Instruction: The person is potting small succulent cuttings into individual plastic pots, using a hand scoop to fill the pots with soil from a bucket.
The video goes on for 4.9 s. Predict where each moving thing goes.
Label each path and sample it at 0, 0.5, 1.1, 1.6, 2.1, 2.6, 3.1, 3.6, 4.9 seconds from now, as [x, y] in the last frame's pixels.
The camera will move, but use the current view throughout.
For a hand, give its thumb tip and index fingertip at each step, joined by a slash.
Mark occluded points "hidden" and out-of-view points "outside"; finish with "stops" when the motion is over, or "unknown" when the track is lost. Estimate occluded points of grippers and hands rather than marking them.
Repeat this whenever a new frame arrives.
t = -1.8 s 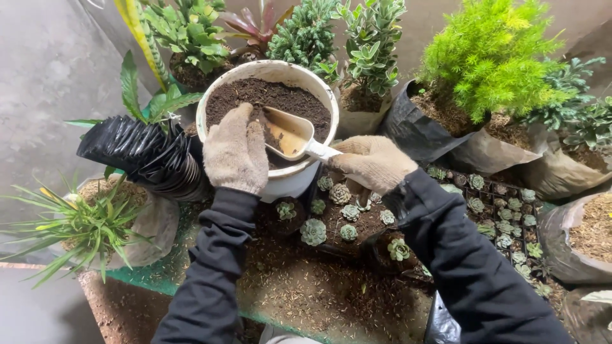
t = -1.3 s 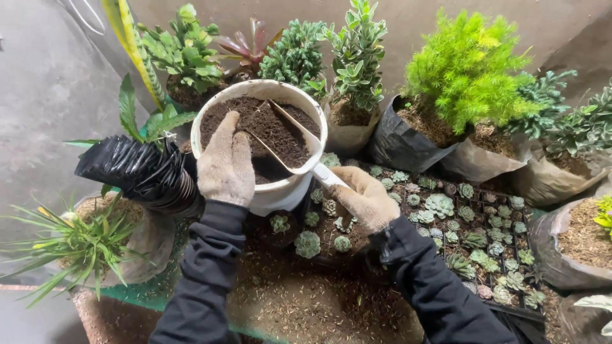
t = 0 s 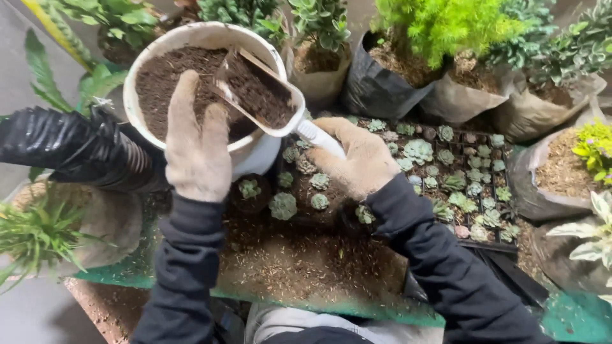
white plastic hand scoop: [273, 102] [348, 157] [452, 251] [443, 251] [446, 246] [449, 247] [451, 248] [443, 248] [445, 243]
left hand: [208, 92]/[190, 66] [324, 240]/[296, 198] [385, 236]/[346, 185] [397, 231]/[366, 185] [388, 234]/[353, 185] [385, 238]/[346, 190] [371, 243]/[354, 183] [390, 236]/[355, 185] [393, 238]/[361, 182]
right hand: [310, 154]/[311, 126] [385, 195]/[380, 187] [509, 310]/[504, 273] [498, 301]/[494, 268] [501, 296]/[494, 264] [500, 294]/[492, 264] [504, 294]/[495, 264] [498, 293]/[492, 259] [502, 289]/[495, 257]

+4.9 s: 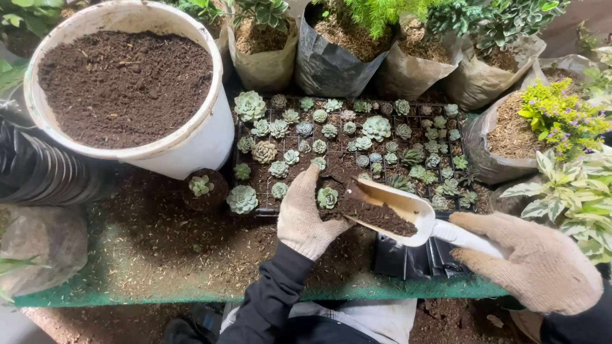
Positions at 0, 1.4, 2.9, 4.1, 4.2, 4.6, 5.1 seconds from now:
left hand: [355, 216]/[318, 163] [348, 217]/[327, 161] [347, 210]/[309, 161] [344, 213]/[317, 154] [345, 213]/[319, 154] [351, 203]/[301, 164] [343, 209]/[315, 153]
right hand: [461, 253]/[454, 222] [463, 246]/[453, 217] [468, 242]/[462, 214] [464, 237]/[457, 210] [467, 237]/[460, 211] [462, 238]/[456, 211] [463, 237]/[454, 211]

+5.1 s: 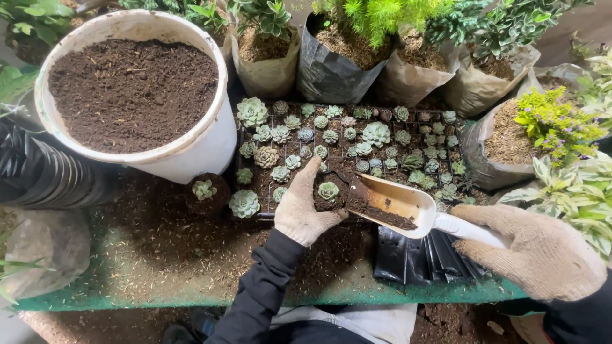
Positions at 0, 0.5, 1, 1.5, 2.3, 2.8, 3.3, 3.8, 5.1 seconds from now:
white plastic hand scoop: [407, 209] [409, 205] [411, 205] [406, 202] [407, 201] [407, 203] [406, 205] [415, 190] [168, 49]
left hand: [344, 213]/[317, 158] [354, 205]/[304, 166] [348, 211]/[313, 160] [351, 206]/[310, 161] [345, 216]/[324, 156] [356, 204]/[312, 160] [351, 211]/[325, 158] [350, 220]/[325, 170] [115, 131]/[76, 99]
right hand: [463, 241]/[453, 215] [463, 238]/[451, 216] [465, 237]/[459, 212] [463, 234]/[453, 208] [463, 232]/[455, 206] [464, 233]/[455, 210] [462, 234]/[449, 216] [463, 222]/[451, 199] [230, 70]/[213, 55]

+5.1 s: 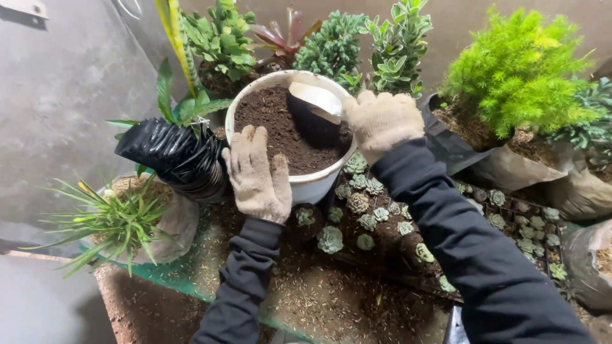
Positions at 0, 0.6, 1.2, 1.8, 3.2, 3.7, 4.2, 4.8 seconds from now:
white plastic hand scoop: [323, 103] [313, 145] [357, 133] [367, 141] [362, 141] [382, 150] [422, 192] [523, 274]
left hand: [280, 156]/[263, 128] [282, 158]/[269, 132] [290, 164]/[270, 133] [342, 167]/[348, 134] [343, 156]/[343, 153] [327, 166]/[312, 166] [314, 190]/[302, 172] [445, 285]/[398, 225]
right hand: [364, 128]/[355, 114] [346, 167]/[338, 148] [382, 183]/[388, 157] [391, 188]/[396, 158] [390, 186]/[391, 157] [406, 198]/[411, 170] [457, 242]/[456, 217] [566, 333]/[561, 303]

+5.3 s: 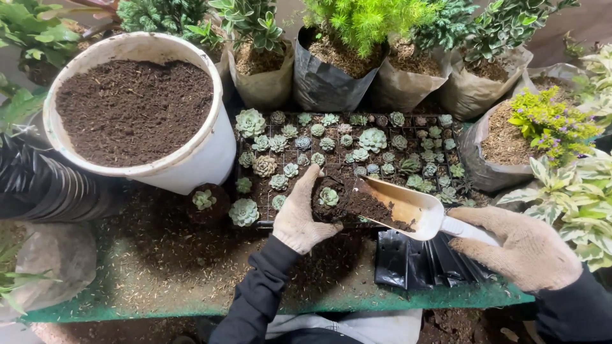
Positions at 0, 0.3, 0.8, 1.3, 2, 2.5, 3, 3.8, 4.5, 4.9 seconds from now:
white plastic hand scoop: [416, 211] [406, 210] [407, 204] [405, 199] [407, 196] [406, 196] [405, 195] [198, 102] [191, 121] [191, 121]
left hand: [340, 226]/[314, 165] [354, 219]/[310, 170] [349, 215]/[311, 170] [350, 212]/[311, 172] [353, 209]/[309, 171] [352, 210]/[309, 171] [352, 209]/[310, 171] [332, 213]/[302, 184] [322, 212]/[303, 182] [317, 207]/[304, 181]
right hand: [457, 240]/[446, 217] [453, 237]/[441, 213] [454, 227]/[443, 203] [453, 222]/[443, 197] [457, 218]/[445, 196] [458, 220]/[448, 194] [453, 215]/[445, 194] [224, 135]/[228, 103] [348, 193]/[339, 173] [351, 198]/[339, 176]

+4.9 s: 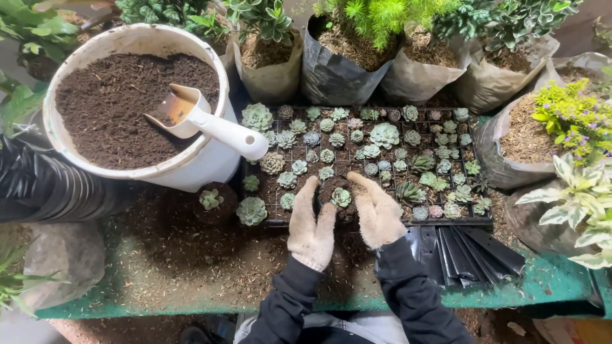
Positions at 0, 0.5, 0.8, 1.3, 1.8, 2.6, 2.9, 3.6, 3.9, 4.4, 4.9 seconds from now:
left hand: [327, 206]/[313, 178] [323, 183]/[324, 171] [321, 185]/[324, 173] [326, 193]/[320, 175] [326, 199]/[318, 177] [337, 208]/[314, 179] [336, 213]/[315, 179] [333, 206]/[314, 178] [325, 188]/[323, 174] [323, 190]/[327, 175] [324, 188]/[328, 177]
right hand: [362, 197]/[349, 173] [341, 175]/[335, 171] [339, 177]/[333, 171] [324, 180]/[321, 175] [326, 181]/[322, 172] [346, 211]/[348, 175] [346, 209]/[347, 175] [359, 197]/[347, 173] [347, 181]/[341, 174] [349, 182]/[341, 175] [342, 181]/[337, 175]

